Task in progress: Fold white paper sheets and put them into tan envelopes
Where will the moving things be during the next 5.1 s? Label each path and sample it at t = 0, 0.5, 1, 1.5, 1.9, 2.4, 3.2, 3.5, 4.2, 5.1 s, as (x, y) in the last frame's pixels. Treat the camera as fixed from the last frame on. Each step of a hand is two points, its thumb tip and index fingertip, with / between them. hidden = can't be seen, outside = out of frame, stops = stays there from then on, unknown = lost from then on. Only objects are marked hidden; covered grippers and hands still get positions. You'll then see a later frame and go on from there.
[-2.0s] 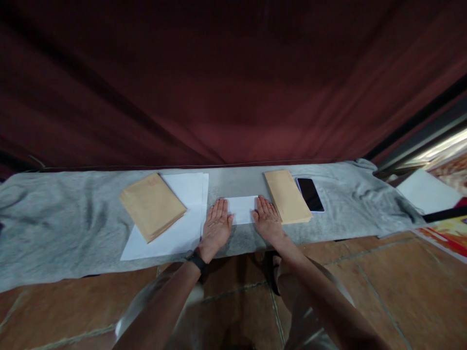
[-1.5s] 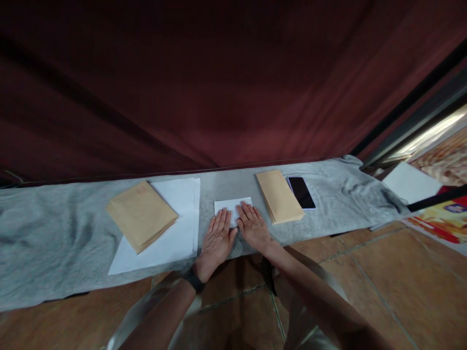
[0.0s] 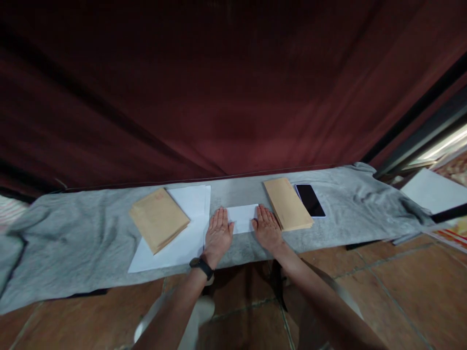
folded white paper sheet: (242, 219) (237, 225) (233, 230) (232, 230) (243, 215) stops
tan envelope: (159, 219) (159, 219) (159, 219) (159, 219) (161, 216) (162, 216) (209, 202) (208, 199) (221, 205) (221, 214)
left hand: (231, 224)/(226, 210) (239, 231)/(236, 216) (240, 238)/(237, 222) (239, 239)/(235, 223) (162, 228)/(133, 229) (164, 234)/(148, 238) (218, 222)/(213, 235) (222, 224)/(213, 238) (227, 225)/(224, 221) (233, 231)/(233, 232)
right hand: (255, 220)/(258, 207) (243, 227)/(241, 215) (250, 224)/(248, 212) (246, 226)/(245, 213) (247, 225)/(246, 213) (247, 226)/(246, 213) (231, 223)/(227, 221) (234, 221)/(232, 218) (236, 220)/(235, 218) (238, 219)/(238, 218)

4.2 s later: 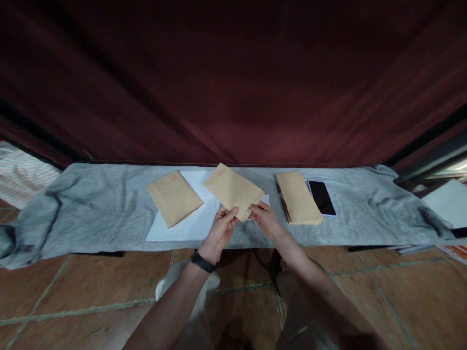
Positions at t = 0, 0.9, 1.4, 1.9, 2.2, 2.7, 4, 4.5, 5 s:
tan envelope: (233, 191) (232, 200) (236, 203) (236, 215) (231, 216) (231, 213) (238, 230) (238, 230) (233, 222)
left hand: (239, 210)/(235, 206) (244, 216)/(243, 218) (256, 236)/(259, 216) (243, 236)/(251, 201) (238, 235)/(246, 203) (233, 231)/(239, 201) (244, 250)/(258, 221) (246, 246)/(258, 219) (241, 238)/(251, 210)
right hand: (248, 206)/(246, 204) (249, 206)/(248, 205) (253, 206)/(252, 203) (255, 215)/(249, 209) (252, 217)/(248, 214) (263, 207)/(261, 199) (245, 229)/(257, 211) (226, 229)/(227, 220) unknown

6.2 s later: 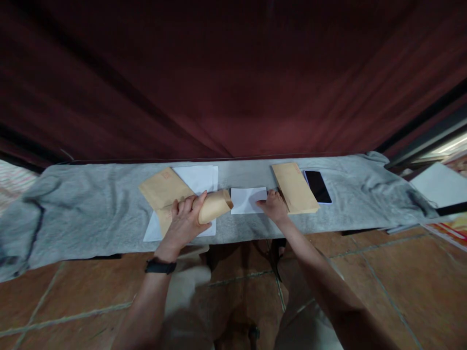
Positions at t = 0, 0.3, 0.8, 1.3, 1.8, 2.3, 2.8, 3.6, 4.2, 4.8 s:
folded white paper sheet: (249, 200) (249, 199) (259, 186) (259, 198) (261, 198) (265, 200) (267, 199) (270, 195) (279, 191) hidden
tan envelope: (196, 211) (196, 211) (201, 206) (201, 205) (211, 205) (221, 207) (228, 208) (235, 203) (243, 185) (249, 185)
left hand: (207, 222)/(205, 193) (207, 223)/(205, 194) (213, 216)/(203, 188) (216, 216)/(208, 188) (224, 218)/(219, 190) (233, 221)/(227, 191) (238, 223)/(235, 191) (243, 221)/(237, 190) (253, 203)/(247, 208) (249, 204)/(244, 203)
right hand: (259, 202)/(267, 196) (262, 199)/(263, 198) (276, 189)/(274, 189) (274, 196)/(265, 194) (267, 197)/(271, 206) (260, 198)/(262, 209) (255, 198)/(259, 211) (256, 199)/(260, 210) (265, 194)/(261, 199) (261, 207)/(262, 209)

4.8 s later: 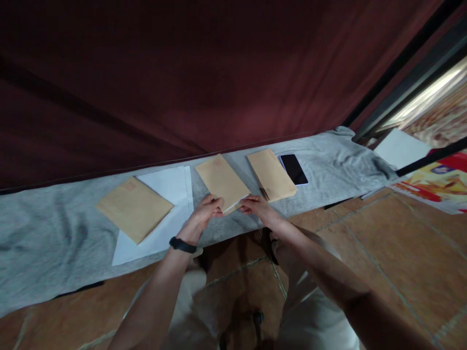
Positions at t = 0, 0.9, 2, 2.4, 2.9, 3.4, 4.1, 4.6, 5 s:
left hand: (226, 201)/(222, 201) (219, 205)/(213, 196) (225, 212)/(230, 207) (227, 213)/(230, 207) (222, 210)/(227, 207) (234, 225)/(241, 214) (233, 230)/(227, 212) (232, 230)/(225, 213) (226, 231)/(224, 213)
right hand: (238, 202)/(240, 204) (240, 207)/(232, 198) (239, 205)/(232, 201) (240, 207)/(233, 202) (239, 202)/(235, 201) (221, 215)/(216, 204) (229, 217)/(232, 199) (235, 216)/(241, 198) (225, 230)/(225, 213)

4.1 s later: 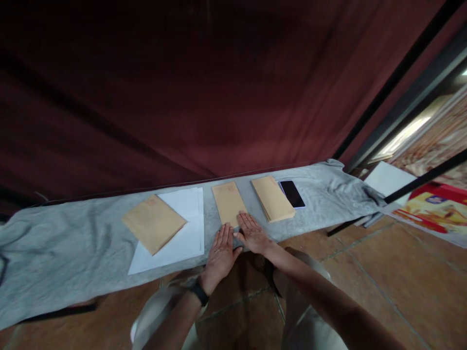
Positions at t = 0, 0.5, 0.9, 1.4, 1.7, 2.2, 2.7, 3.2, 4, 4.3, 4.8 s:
tan envelope: (230, 204) (230, 205) (232, 204) (231, 205) (232, 205) (233, 192) (234, 202) (231, 205) stops
left hand: (238, 247)/(234, 229) (238, 247)/(231, 230) (232, 248)/(231, 231) (236, 245)/(232, 230) (230, 229)/(229, 221) (241, 215)/(237, 209) (242, 223)/(239, 224) (233, 228)/(229, 228) (227, 232)/(229, 225) (237, 239)/(240, 226) (240, 247)/(236, 230)
right hand: (235, 234)/(238, 217) (241, 233)/(246, 217) (232, 246)/(232, 229) (244, 237)/(247, 223) (244, 234)/(245, 222) (248, 220)/(243, 217) (240, 223)/(241, 226) (240, 228)/(234, 228) (237, 245)/(237, 226) (242, 243)/(239, 227) (247, 241)/(246, 224)

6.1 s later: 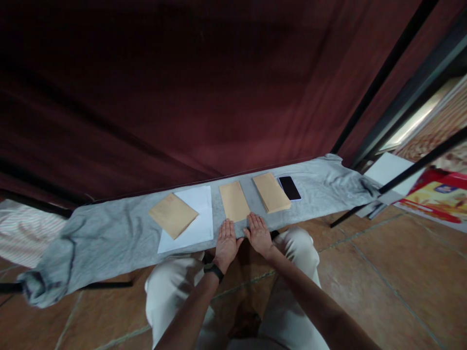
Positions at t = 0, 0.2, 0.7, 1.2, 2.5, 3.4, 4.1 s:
left hand: (240, 238)/(233, 223) (239, 239)/(233, 223) (236, 240)/(232, 224) (238, 236)/(233, 224) (240, 218)/(241, 225) (240, 234)/(243, 220) (240, 236)/(235, 221)
right hand: (245, 229)/(248, 216) (246, 228)/(248, 216) (238, 230)/(236, 219) (251, 219)/(250, 213) (245, 213)/(248, 216) (240, 228)/(238, 218) (248, 228)/(248, 217)

